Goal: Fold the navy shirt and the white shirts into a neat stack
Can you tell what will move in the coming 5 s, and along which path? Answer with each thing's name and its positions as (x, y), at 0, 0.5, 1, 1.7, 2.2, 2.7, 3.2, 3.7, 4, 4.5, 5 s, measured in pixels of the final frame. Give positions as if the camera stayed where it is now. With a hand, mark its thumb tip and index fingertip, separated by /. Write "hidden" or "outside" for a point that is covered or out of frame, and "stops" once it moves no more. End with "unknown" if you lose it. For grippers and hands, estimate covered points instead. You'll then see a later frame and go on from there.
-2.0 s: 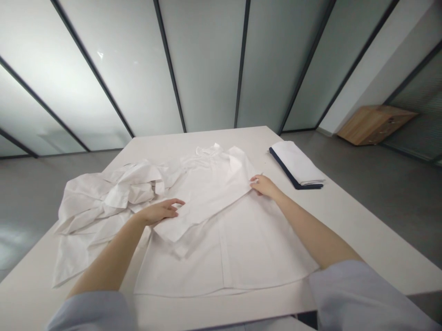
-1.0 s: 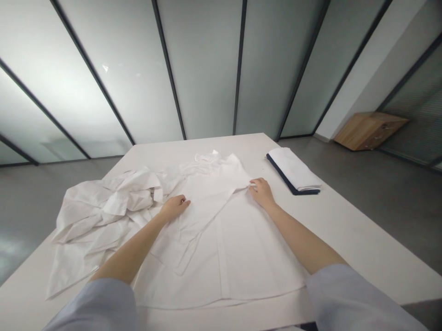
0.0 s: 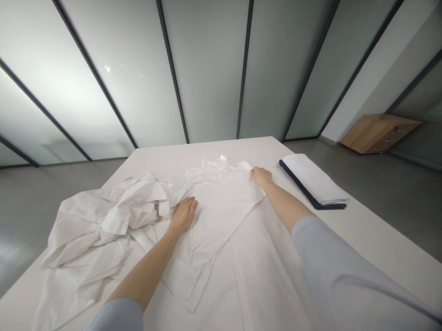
white long-sleeved shirt: (227, 235) (230, 234) (229, 225) (230, 222) (230, 222) (230, 222) (230, 222) (231, 221) (231, 221) (231, 220) (228, 225)
left hand: (195, 202)/(198, 203) (200, 207)/(200, 202) (207, 204)/(202, 193) (203, 205)/(200, 198) (175, 195)/(169, 182) unknown
right hand: (253, 170)/(255, 172) (251, 173)/(255, 169) (252, 201)/(255, 190) (252, 206)/(253, 195) (252, 207)/(253, 196) (252, 206)/(253, 195) (252, 206)/(253, 196) (252, 206)/(252, 196) (253, 206)/(252, 196) (261, 198)/(262, 207) (247, 222)/(252, 219)

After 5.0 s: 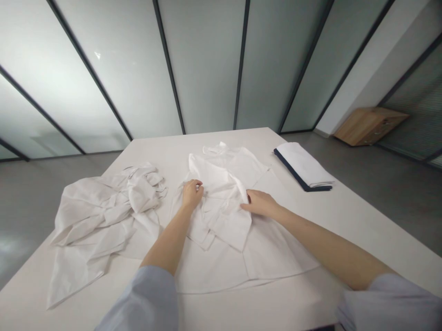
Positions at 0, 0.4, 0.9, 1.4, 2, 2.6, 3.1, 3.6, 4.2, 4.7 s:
left hand: (199, 188)/(203, 185) (198, 188)/(203, 184) (192, 191)/(196, 178) (190, 186)/(188, 179) (190, 187)/(192, 179) (188, 177)/(187, 175) (186, 163)/(187, 164) (187, 161)/(184, 165) (203, 178)/(195, 171) (225, 198)/(226, 188)
right hand: (242, 204)/(247, 202) (263, 183)/(259, 185) (275, 196)/(270, 190) (275, 200)/(272, 196) (261, 192)/(259, 183) stops

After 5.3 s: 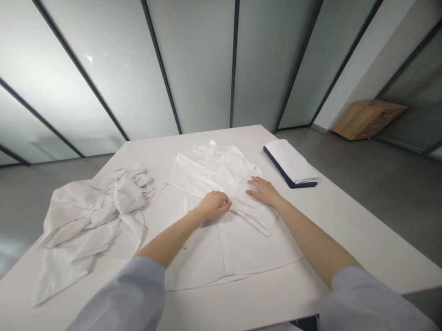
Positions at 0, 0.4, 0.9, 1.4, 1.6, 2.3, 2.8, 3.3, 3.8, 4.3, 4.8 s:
white long-sleeved shirt: (217, 207) (217, 207) (217, 206) (217, 206) (217, 206) (217, 206) (217, 207) (218, 223) (219, 231) (217, 233) (216, 233)
left hand: (230, 205)/(229, 206) (235, 209)/(232, 192) (191, 190)/(187, 182) (193, 189)/(188, 182) (192, 189)/(188, 182) (190, 190)/(187, 183) (195, 192)/(191, 182) (193, 202)/(189, 195) (195, 177)/(191, 170) (195, 181)/(192, 171) (192, 170)/(193, 168)
right hand: (246, 191)/(247, 183) (246, 204)/(247, 183) (246, 192)/(248, 180) (247, 191)/(248, 182) (247, 191)/(248, 182) (248, 190)/(248, 183) (246, 185)/(247, 173) (238, 191)/(241, 189) (228, 176)/(229, 169) (232, 175)/(232, 174) (226, 164)/(224, 164)

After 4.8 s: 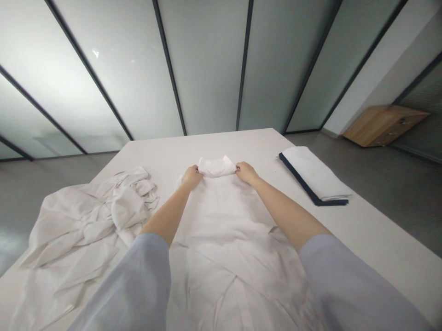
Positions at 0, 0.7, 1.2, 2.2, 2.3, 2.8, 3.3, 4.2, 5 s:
white long-sleeved shirt: (225, 252) (227, 256) (227, 255) (227, 233) (227, 229) (224, 200) (225, 190) (225, 191) (225, 187)
left hand: (199, 176)/(200, 174) (210, 187)/(203, 177) (212, 198)/(208, 188) (218, 189)/(212, 178) (216, 189)/(212, 180) (213, 204)/(205, 191) (209, 192)/(203, 185) (216, 247)/(211, 215) (190, 228)/(203, 218)
right hand: (237, 172)/(234, 171) (226, 185)/(230, 174) (227, 185)/(231, 175) (231, 206)/(235, 191) (231, 203)/(234, 188) (231, 184)/(234, 174) (239, 209)/(238, 203) (242, 243)/(238, 215) (261, 225)/(243, 214)

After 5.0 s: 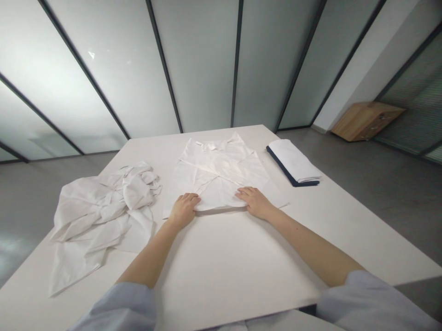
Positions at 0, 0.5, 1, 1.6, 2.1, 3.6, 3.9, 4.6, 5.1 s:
white long-sleeved shirt: (219, 175) (219, 172) (220, 185) (221, 185) (220, 185) (220, 179) (220, 180) (215, 185) (222, 190)
left hand: (190, 209)/(201, 202) (169, 205)/(179, 200) unknown
right hand: (249, 204)/(234, 197) (277, 199)/(262, 193) (307, 173)/(304, 174) (241, 171)/(240, 161) (234, 185)/(237, 176) (252, 177)/(255, 171) (241, 180)/(239, 174) (239, 179)/(238, 178) (244, 177)/(248, 178)

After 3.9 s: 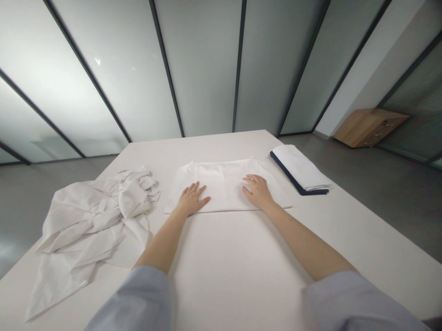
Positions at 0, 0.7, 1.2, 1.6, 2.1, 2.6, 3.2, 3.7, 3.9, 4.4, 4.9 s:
white long-sleeved shirt: (222, 187) (217, 192) (224, 198) (224, 199) (225, 203) (224, 204) (222, 199) (221, 145) (221, 172) (219, 182) (220, 187)
left hand: (209, 198)/(205, 187) (222, 207)/(211, 205) (201, 189)/(194, 185) (202, 189)/(200, 186) (200, 184)/(193, 172) (201, 194)/(200, 180) (190, 177)/(188, 177) (188, 156)/(190, 148) (191, 193)/(199, 183) (193, 202)/(195, 191) (189, 207)/(198, 195)
right hand: (245, 187)/(242, 180) (242, 186)/(241, 184) (248, 184)/(251, 184) (247, 183)/(247, 181) (248, 185)/(245, 175) (250, 193)/(242, 181) (259, 170)/(259, 170) (254, 148)/(251, 143) (254, 187)/(245, 180) (250, 198)/(243, 188) (250, 201)/(242, 191)

